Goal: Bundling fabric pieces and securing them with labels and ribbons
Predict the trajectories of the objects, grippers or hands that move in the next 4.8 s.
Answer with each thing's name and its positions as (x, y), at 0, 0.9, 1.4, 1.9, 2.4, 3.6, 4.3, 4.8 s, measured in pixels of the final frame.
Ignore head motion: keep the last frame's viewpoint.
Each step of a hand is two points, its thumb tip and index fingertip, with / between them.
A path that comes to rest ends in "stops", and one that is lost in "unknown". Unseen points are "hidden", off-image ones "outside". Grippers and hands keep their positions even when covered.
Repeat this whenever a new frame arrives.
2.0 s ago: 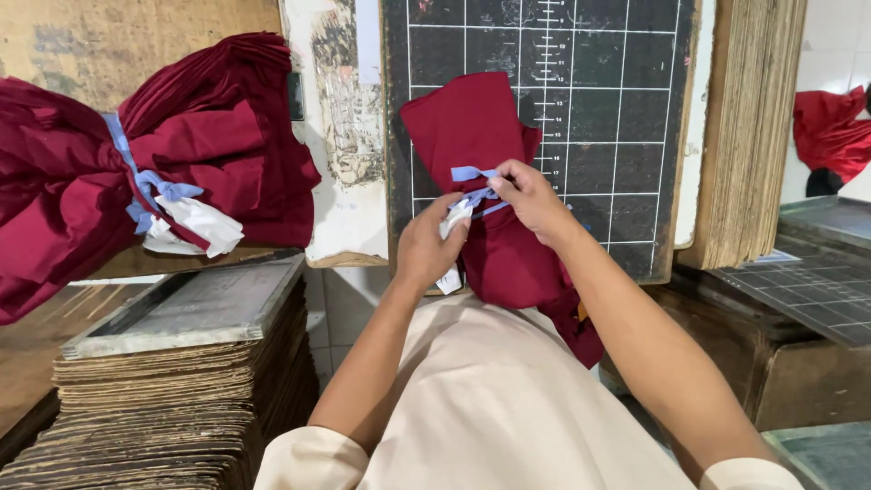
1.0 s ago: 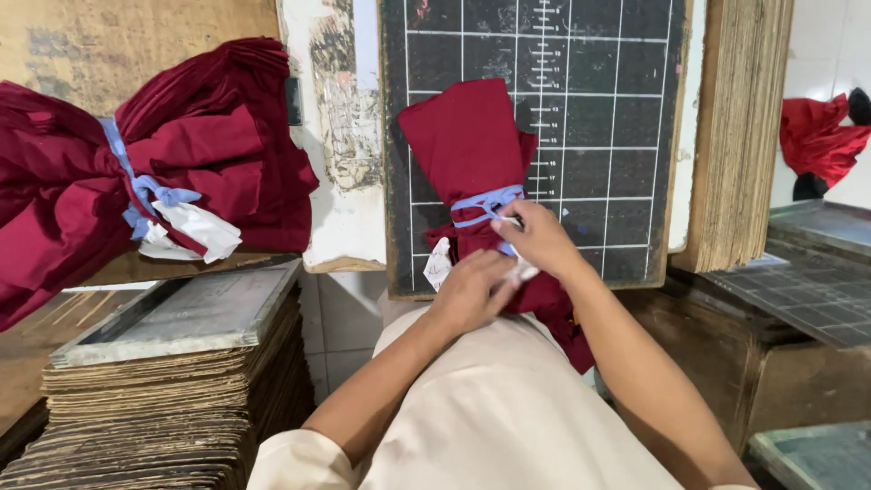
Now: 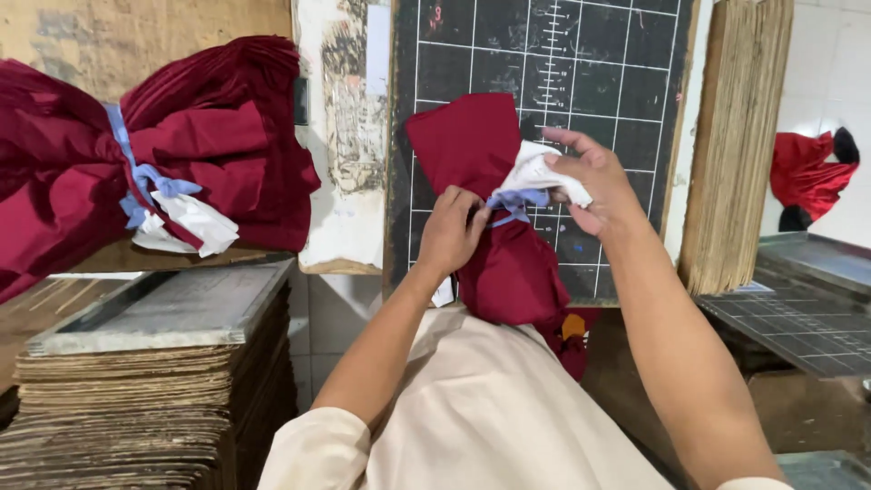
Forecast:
light blue ribbon: (514, 203) (481, 191) (473, 189) (467, 186) (474, 175) (480, 187) (478, 215) (481, 213)
white handwritten label: (544, 173) (495, 144) (490, 144) (486, 142) (486, 143) (434, 186) (447, 251) (468, 250)
left hand: (487, 211)/(482, 208) (501, 205)/(479, 205) (471, 196)/(474, 206) (472, 198)/(466, 203) (466, 189)/(467, 194) (468, 208)/(465, 204) (443, 238)/(448, 234) (477, 226)/(472, 217)
right hand: (543, 161)/(546, 134) (520, 154)/(522, 103) (492, 201)/(492, 196) (485, 191)/(481, 187) (498, 177)/(494, 181) (485, 205)/(478, 195) (512, 221)/(515, 220) (494, 224)/(494, 216)

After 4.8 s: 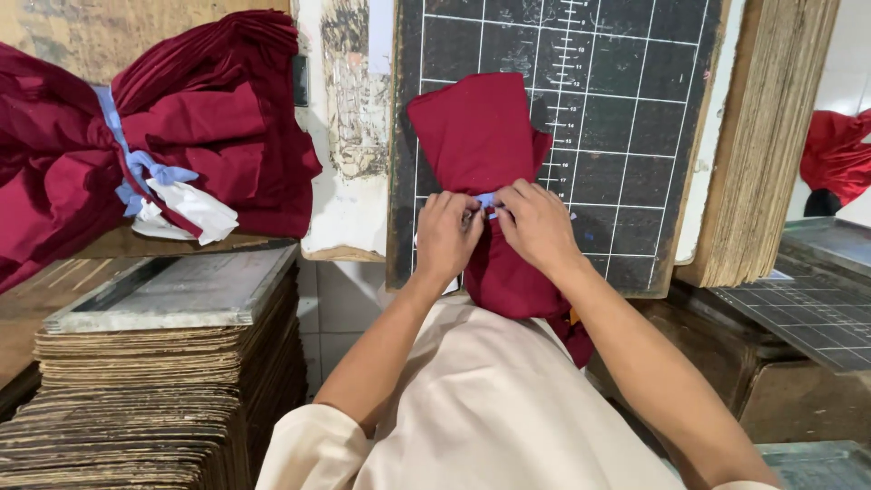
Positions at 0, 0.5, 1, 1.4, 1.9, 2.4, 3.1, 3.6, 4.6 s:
white handwritten label: (471, 242) (493, 241) (493, 238) hidden hidden hidden (418, 220) (468, 223) (470, 221)
left hand: (481, 216)/(476, 207) (499, 245)/(499, 226) (486, 233)/(493, 222) (500, 237)/(496, 224) (490, 222)/(488, 210) (484, 203)/(488, 192) (484, 187)/(482, 186) stops
right hand: (500, 214)/(499, 206) (500, 213)/(503, 210) (505, 211)/(509, 211) (510, 214)/(507, 196) (516, 228)/(516, 224) (524, 186)/(525, 182) (500, 194)/(499, 188) (495, 188)/(501, 191) (488, 183)/(501, 178)

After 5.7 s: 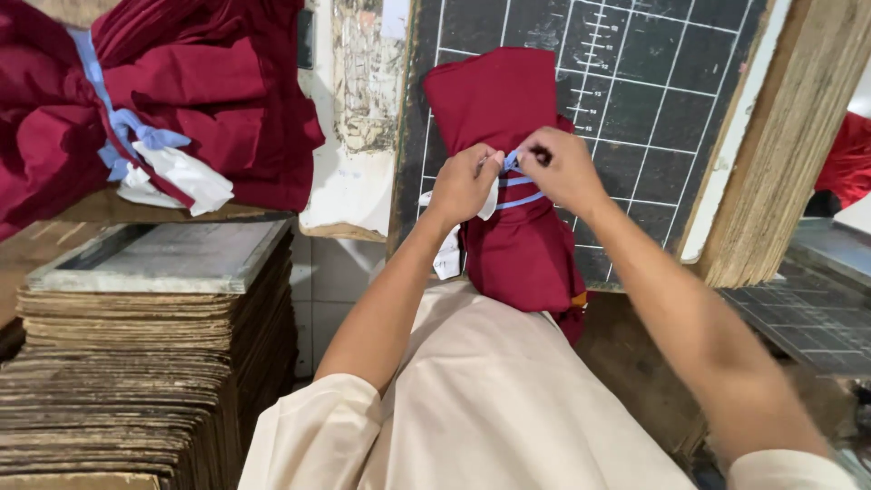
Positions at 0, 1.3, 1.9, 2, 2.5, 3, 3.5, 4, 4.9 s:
light blue ribbon: (512, 169) (517, 181) (504, 208) (506, 208) (519, 212) (539, 185) (498, 187) stops
white handwritten label: (486, 200) (471, 206) (465, 220) (472, 221) (495, 241) (520, 216) (493, 216) (484, 225) (482, 229)
left hand: (499, 156)/(501, 165) (492, 201)/(489, 215) (494, 228)/(484, 205) (495, 224)/(490, 209) (505, 217)/(516, 196) (522, 210)/(525, 183) (469, 201)/(471, 190) (481, 205)/(485, 202) (480, 202)/(480, 205)
right hand: (521, 157)/(517, 153) (531, 185)/(532, 167) (528, 232)/(534, 236) (532, 228)/(540, 239) (538, 237)/(525, 240) (578, 175)/(577, 178) (517, 189)/(517, 187) (494, 205)/(493, 201) (491, 208)/(497, 206)

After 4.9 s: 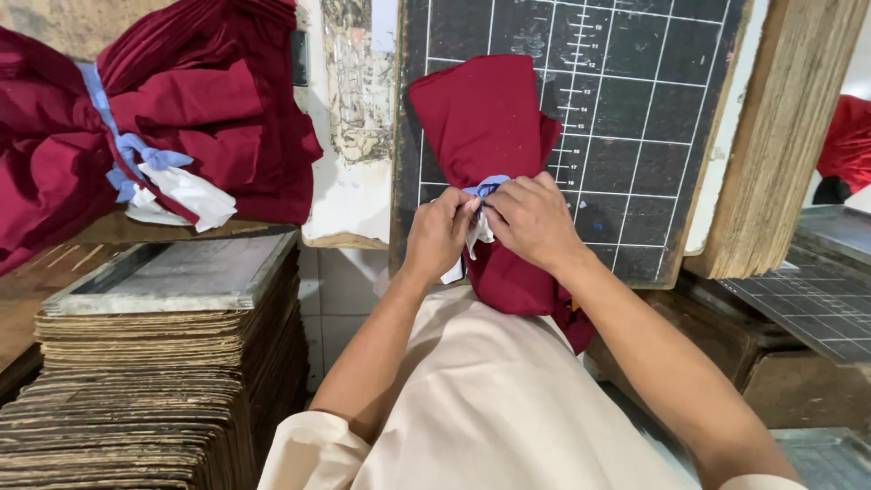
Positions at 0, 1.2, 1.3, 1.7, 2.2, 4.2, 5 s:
small maroon fabric bundle: (498, 177) (498, 177) (498, 177) (498, 177) (557, 114) (601, 160) (638, 134)
light blue ribbon: (486, 188) (544, 177) (543, 178) (521, 182) (598, 141) (484, 67) (484, 67)
white handwritten label: (478, 229) (503, 215) (502, 215) (447, 197) (599, 182) (346, 169) (346, 169)
left hand: (474, 203)/(474, 206) (457, 213)/(446, 227) (456, 219)/(448, 232) (449, 199)/(447, 218) (555, 231)/(550, 225) (430, 241)/(408, 218) (496, 187)/(487, 163)
right hand: (485, 208)/(491, 206) (668, 145)/(662, 143) (670, 142)/(664, 145) (525, 217)/(560, 163) (601, 211)/(617, 162) (650, 74)/outside (625, 199)/(670, 129)

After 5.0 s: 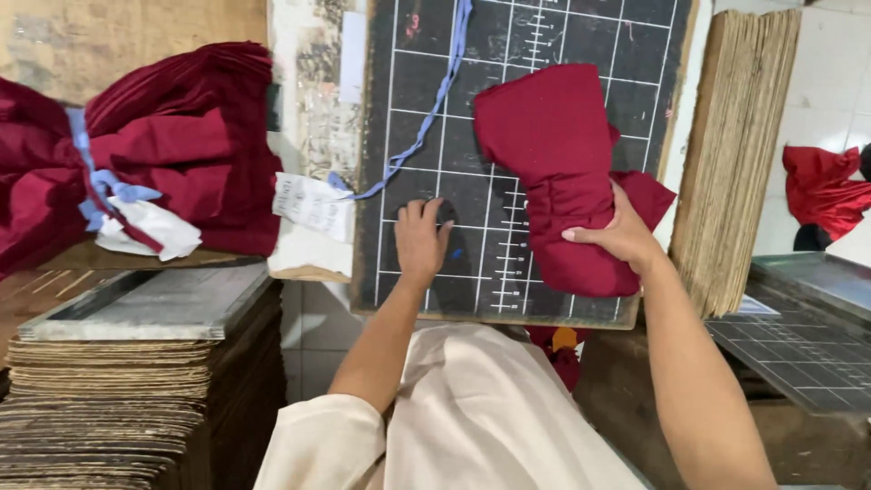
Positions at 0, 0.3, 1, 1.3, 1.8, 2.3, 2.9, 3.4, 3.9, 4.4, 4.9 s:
small maroon fabric bundle: (566, 180) (575, 175) (594, 222) (547, 193) (539, 200) (546, 195) stops
small white tag on maroon tie: hidden hidden (515, 261) (469, 208) (492, 240) (532, 276) (568, 288) (576, 292) (580, 291) (557, 270) (511, 172)
left hand: (449, 225)/(440, 202) (452, 221)/(445, 212) (348, 337)/(346, 353) (426, 276)/(420, 273) (490, 251)/(484, 243) (535, 301)/(531, 293) (513, 242)/(514, 217) (548, 276)/(539, 280) (491, 246)/(489, 240) (530, 239)/(550, 223) (494, 188)/(498, 196)
right hand: (556, 238)/(599, 176) (579, 232)/(596, 186) (622, 251)/(604, 229) (571, 253)/(577, 228) (568, 249)/(575, 228) (585, 248)/(598, 217) (551, 251)/(549, 242) (562, 248)/(559, 244) (565, 249)/(558, 249) (570, 234)/(560, 220) (568, 230)/(569, 210)

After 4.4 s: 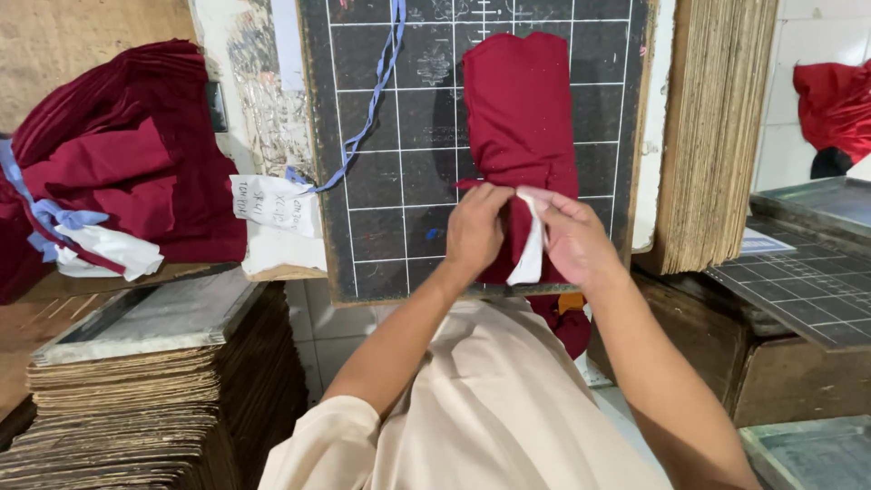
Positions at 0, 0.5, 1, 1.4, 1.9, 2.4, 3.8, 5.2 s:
small white tag on maroon tie: (529, 242) (473, 143) (451, 160) stops
left hand: (500, 211)/(518, 193) (458, 162)/(463, 170) (443, 167)/(428, 168) (501, 206)/(504, 199) (497, 203)/(496, 203) (493, 207)/(491, 205) (488, 209)/(490, 206) (495, 207)/(496, 204)
right hand: (537, 202)/(527, 189) (537, 198)/(537, 176) (517, 203)/(516, 191) (518, 202)/(514, 190) stops

